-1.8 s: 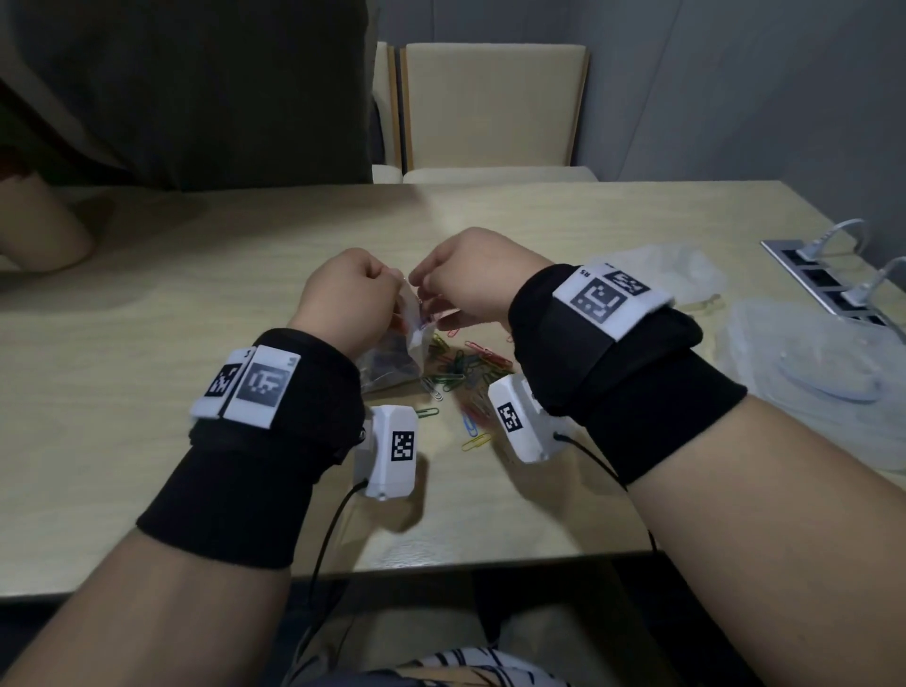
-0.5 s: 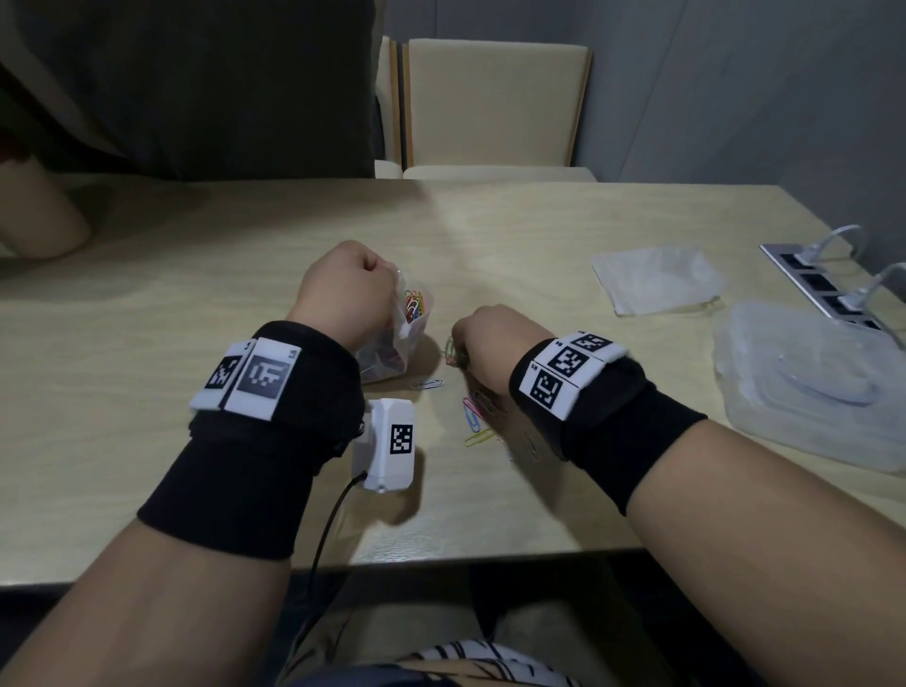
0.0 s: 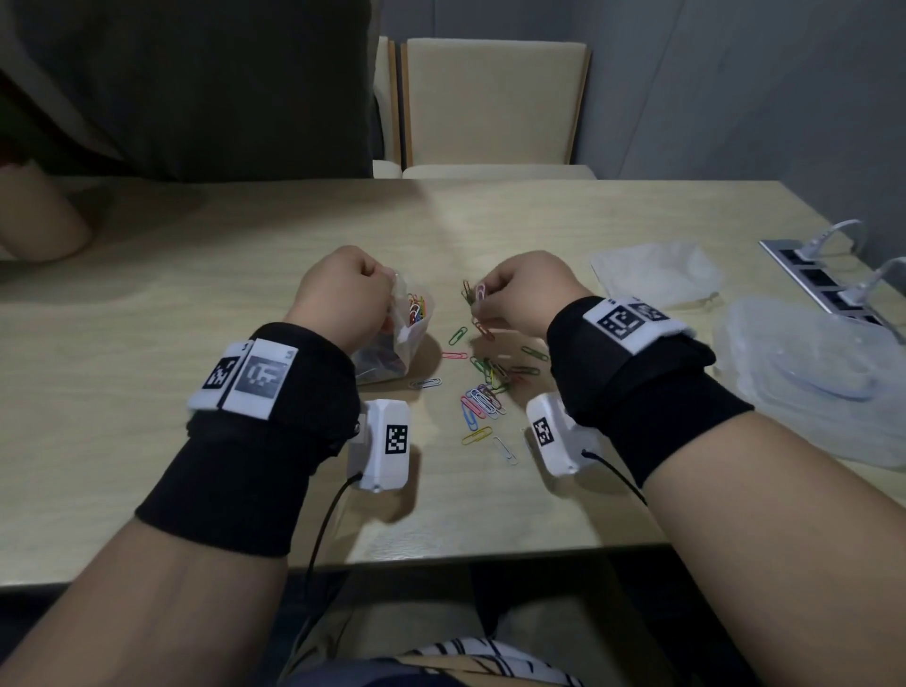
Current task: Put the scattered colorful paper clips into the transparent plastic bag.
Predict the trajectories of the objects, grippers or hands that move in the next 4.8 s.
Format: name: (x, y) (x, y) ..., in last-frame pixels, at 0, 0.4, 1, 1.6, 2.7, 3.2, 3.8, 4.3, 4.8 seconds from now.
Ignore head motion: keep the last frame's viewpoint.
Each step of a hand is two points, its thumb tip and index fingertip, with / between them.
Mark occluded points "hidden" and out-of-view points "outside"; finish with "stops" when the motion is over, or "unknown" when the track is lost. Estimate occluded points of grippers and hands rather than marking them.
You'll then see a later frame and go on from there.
colorful paper clips: (483, 385) (483, 385) (480, 390) (483, 391) (470, 387) (459, 365) (449, 367) stops
right hand: (473, 315)/(474, 311) (425, 303)/(417, 303) (498, 363)/(533, 360) (530, 448)/(541, 420) (495, 454)/(513, 421) (457, 393)/(486, 336) (478, 346)/(476, 352) (440, 283)/(448, 276) (456, 264)/(428, 266)

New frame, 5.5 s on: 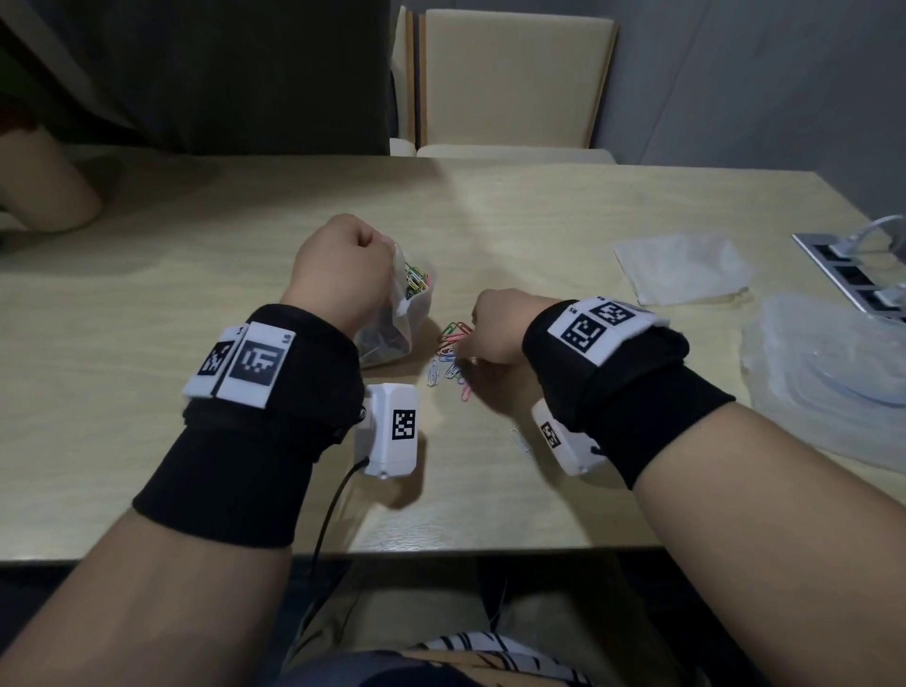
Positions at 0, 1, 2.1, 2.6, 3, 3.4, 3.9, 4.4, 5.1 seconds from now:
left hand: (379, 233)/(390, 249) (392, 235)/(404, 249) (392, 244)/(402, 259) (390, 239)/(397, 255) (385, 242)/(394, 255) (382, 241)/(392, 254) (382, 242)/(391, 258) (373, 242)/(385, 256) (359, 229)/(373, 244)
right hand: (457, 348)/(489, 349) (464, 278)/(464, 269) (538, 438)/(557, 427) (480, 346)/(499, 351) (456, 367)/(458, 339) (464, 347)/(471, 341) (476, 330)/(478, 339) (427, 268)/(424, 267) (480, 372)/(503, 348)

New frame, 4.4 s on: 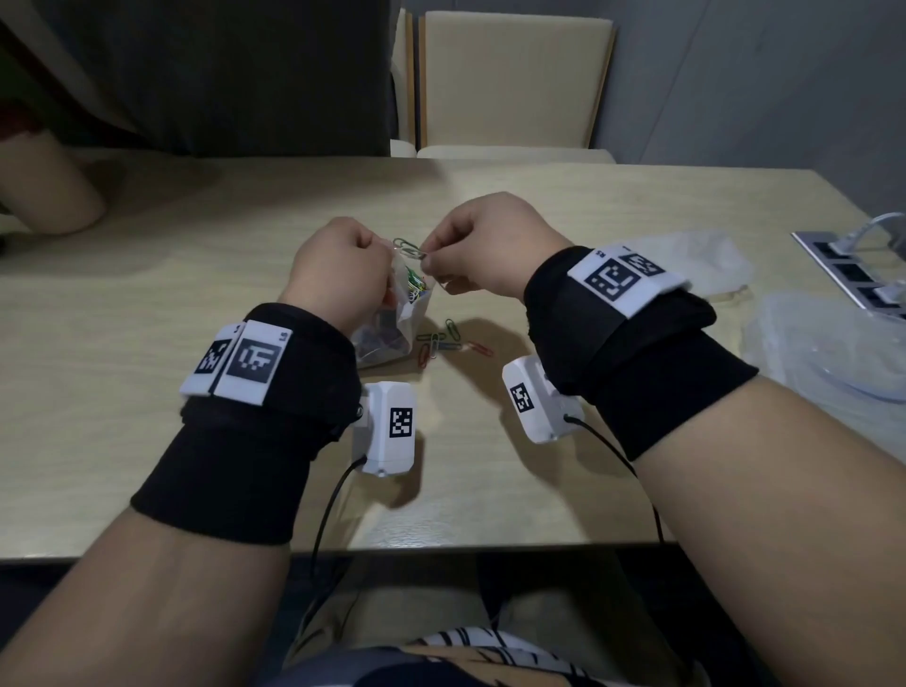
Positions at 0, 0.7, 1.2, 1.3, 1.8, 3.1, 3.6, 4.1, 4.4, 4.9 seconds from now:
clear zip bag of paper clips: (396, 314) (386, 308) stops
colorful paper clips: (446, 341) (446, 341) (421, 348) (424, 346) (440, 340) (435, 336) (423, 366) (457, 373) (428, 366) (428, 366)
left hand: (375, 242)/(387, 255) (360, 229)/(375, 244) (358, 230)/(372, 241) (358, 229)/(372, 241) (363, 232)/(375, 244) (352, 228)/(368, 241) (354, 231)/(370, 244) (365, 237)/(381, 249) (366, 240)/(382, 250) (361, 232)/(375, 246)
right hand: (429, 267)/(425, 266) (481, 371)/(504, 346) (409, 360)/(432, 330) (420, 350)/(426, 332) (462, 333)/(460, 339) (454, 308)/(455, 307) (430, 365)/(426, 357) (470, 370)/(470, 357) (442, 372)/(482, 365) (442, 357)/(470, 364)

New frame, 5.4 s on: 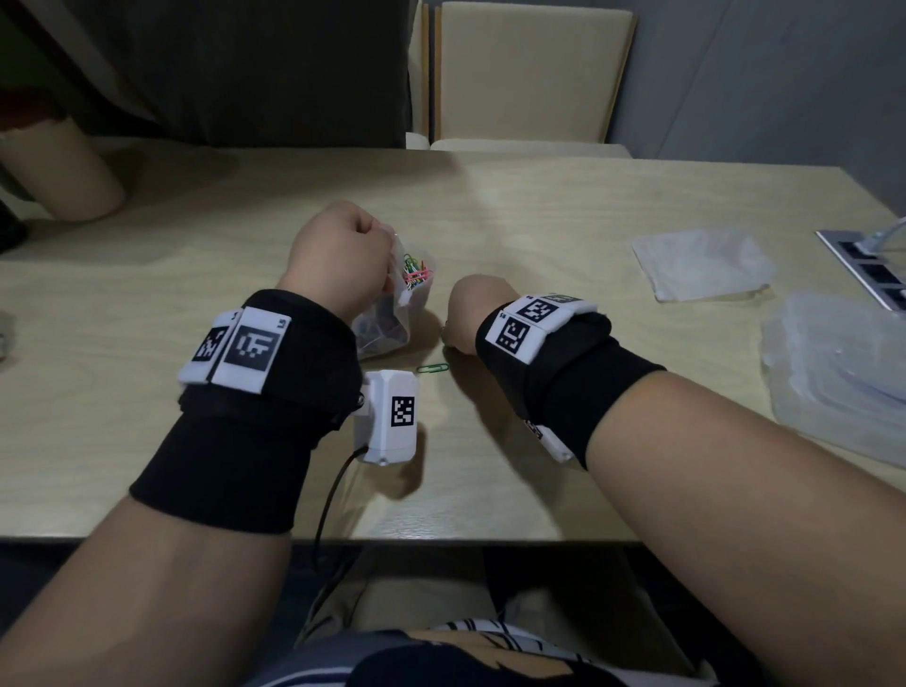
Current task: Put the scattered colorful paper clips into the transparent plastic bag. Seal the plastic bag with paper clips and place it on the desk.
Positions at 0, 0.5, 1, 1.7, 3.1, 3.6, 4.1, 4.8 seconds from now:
clear zip bag of paper clips: (398, 299) (392, 301) (393, 300) (399, 300) (405, 300) (414, 302) (432, 303) (491, 309)
colorful paper clips: (435, 367) (429, 368) hidden hidden (476, 357) (505, 352) (543, 343) (628, 324)
left hand: (377, 223)/(389, 238) (370, 226)/(381, 240) (370, 228)/(381, 242) (382, 230)/(393, 241) (396, 247)/(406, 242) (418, 260)/(421, 257) (441, 252)/(442, 247) (512, 235)/(515, 244)
right hand: (447, 328)/(473, 325) (424, 342)/(444, 341) (430, 347)/(452, 345) (431, 345)/(476, 339) (475, 345)/(481, 340) (490, 347)/(523, 348) (520, 370)/(522, 360) (595, 304)/(599, 295)

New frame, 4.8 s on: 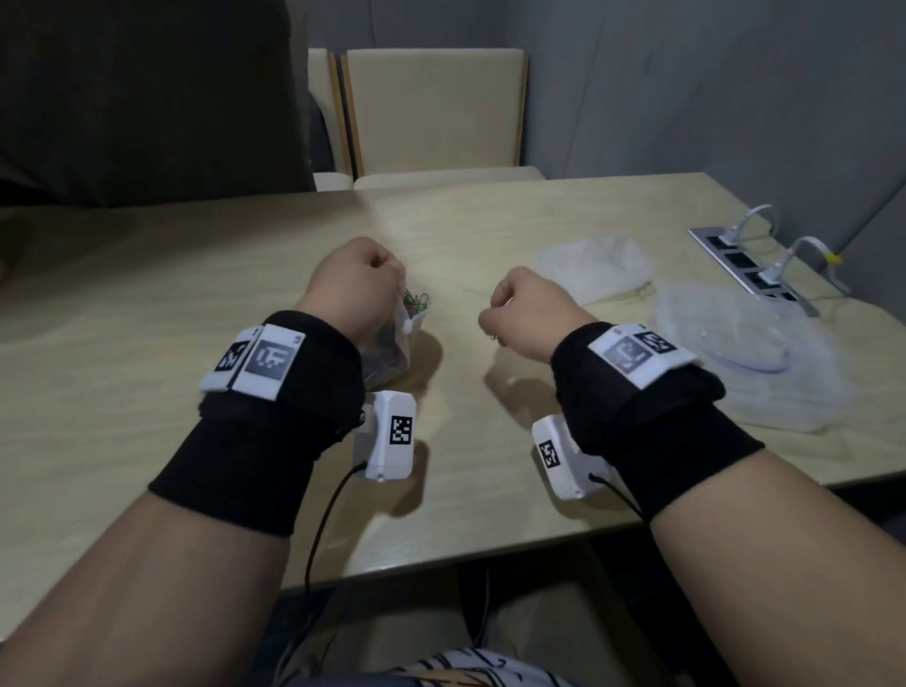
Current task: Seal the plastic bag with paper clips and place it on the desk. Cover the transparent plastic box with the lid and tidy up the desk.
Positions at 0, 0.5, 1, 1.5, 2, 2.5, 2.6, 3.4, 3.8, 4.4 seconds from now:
clear zip bag of paper clips: (395, 337) (498, 310) (497, 306) (515, 315) (503, 311) (502, 311) (493, 312) (402, 312) stops
colorful paper clips: (491, 337) (521, 234) hidden hidden hidden hidden hidden hidden hidden hidden
empty translucent plastic bag: (595, 268) (595, 268) (595, 268) (595, 268) (595, 268) (595, 268) (595, 268) (595, 268) (594, 268) (617, 329)
left hand: (399, 266)/(402, 274) (483, 228)/(491, 243) (505, 227)/(512, 248) (503, 290)/(499, 279) (495, 262)/(483, 264) (486, 256)/(489, 259) (462, 245)/(465, 251) (407, 249)/(391, 231) (472, 338)/(460, 346) (553, 342)/(533, 348)
right hand: (484, 320)/(488, 311) (506, 247)/(529, 243) (565, 268)/(527, 269) (578, 254)/(561, 255) (538, 246)/(532, 231) (530, 257)/(532, 260) (562, 258)/(562, 260) (517, 287)/(532, 280) (547, 335)/(557, 331) (606, 342)/(598, 320)

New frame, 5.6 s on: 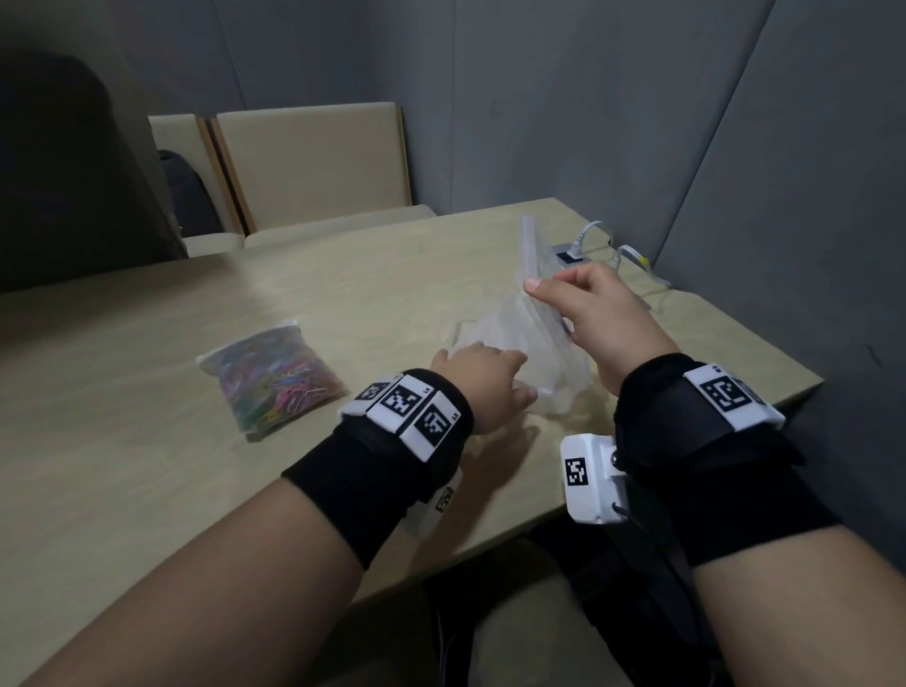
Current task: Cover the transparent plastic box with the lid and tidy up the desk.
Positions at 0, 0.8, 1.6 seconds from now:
transparent plastic box with lid: (538, 333) (539, 335) (510, 356)
left hand: (533, 386)/(520, 357) (541, 401)/(520, 394) (466, 353)/(439, 373)
right hand: (527, 276)/(548, 280) (519, 286)/(544, 284) (485, 379)/(527, 336)

